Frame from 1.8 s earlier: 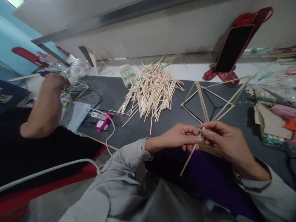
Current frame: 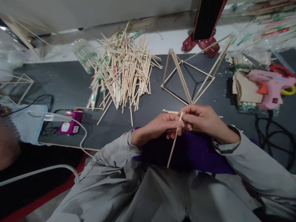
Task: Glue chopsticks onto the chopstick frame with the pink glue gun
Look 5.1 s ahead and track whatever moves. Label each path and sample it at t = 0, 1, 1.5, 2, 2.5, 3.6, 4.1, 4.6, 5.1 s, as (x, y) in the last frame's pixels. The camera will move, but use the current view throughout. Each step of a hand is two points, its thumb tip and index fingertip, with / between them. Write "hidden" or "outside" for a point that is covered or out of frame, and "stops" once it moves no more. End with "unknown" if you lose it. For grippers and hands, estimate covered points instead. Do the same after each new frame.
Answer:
wooden chopstick: (175, 140) (171, 142) (171, 147) (168, 146) (163, 141) (174, 152) (171, 149) (174, 148) (184, 144)
left hand: (186, 124)/(182, 127) (188, 128)/(183, 132) (189, 133)/(185, 138) (186, 131)/(189, 126) (187, 126)/(182, 129) (185, 152)/(191, 148) (186, 155)/(185, 156) (189, 155)/(188, 154) (194, 150)/(197, 148)
right hand: (180, 118)/(179, 117) (192, 117)/(187, 120) (231, 70)/(228, 71) (262, 39)/(262, 28) (190, 121)/(187, 124) (200, 138)/(197, 142) (230, 123)/(233, 123) (230, 120)/(235, 123) (212, 128)/(212, 124)

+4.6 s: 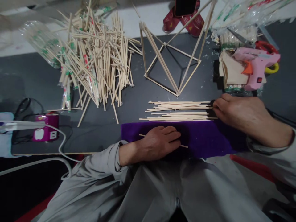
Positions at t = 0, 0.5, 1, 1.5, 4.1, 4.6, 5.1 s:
wooden chopstick: (163, 141) (172, 136) (161, 117) (151, 122) hidden hidden hidden
wooden chopstick: hidden hidden hidden hidden hidden (120, 97) (119, 119)
left hand: (178, 146)/(178, 145) (182, 141)/(185, 138) (179, 117)/(175, 117) (148, 126)/(146, 128) (130, 115)/(126, 119) (118, 106)/(118, 109) (116, 130)/(117, 136)
right hand: (216, 106)/(221, 108) (199, 117)/(199, 112) (184, 114)/(179, 112) (197, 114)/(191, 111) unknown

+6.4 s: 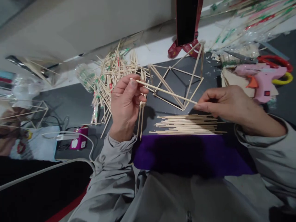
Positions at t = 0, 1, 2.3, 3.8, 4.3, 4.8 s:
wooden chopstick: (166, 92) (153, 97) (156, 102) (176, 62) (169, 76) (169, 80)
left hand: (137, 75)/(137, 79) (164, 99)/(162, 99) (167, 109)/(168, 106) (150, 78)/(146, 60) unknown
right hand: (193, 105)/(200, 110) (182, 115)/(181, 121) (209, 86)/(212, 92) (184, 68)/(176, 75) (178, 78)/(172, 84) (173, 81)/(169, 88)

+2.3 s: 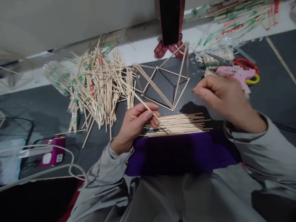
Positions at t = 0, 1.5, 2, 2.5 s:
wooden chopstick: (144, 104) (162, 63) (156, 78) (157, 81)
left hand: (156, 112)/(157, 108) (136, 79)/(130, 60) unknown
right hand: (195, 87)/(198, 93) (171, 70)/(163, 76) (166, 79)/(160, 86) (161, 82)/(156, 89)

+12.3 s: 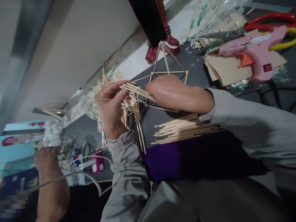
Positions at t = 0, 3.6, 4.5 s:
left hand: (128, 88)/(125, 83) (166, 104)/(163, 108) (165, 105)/(163, 108)

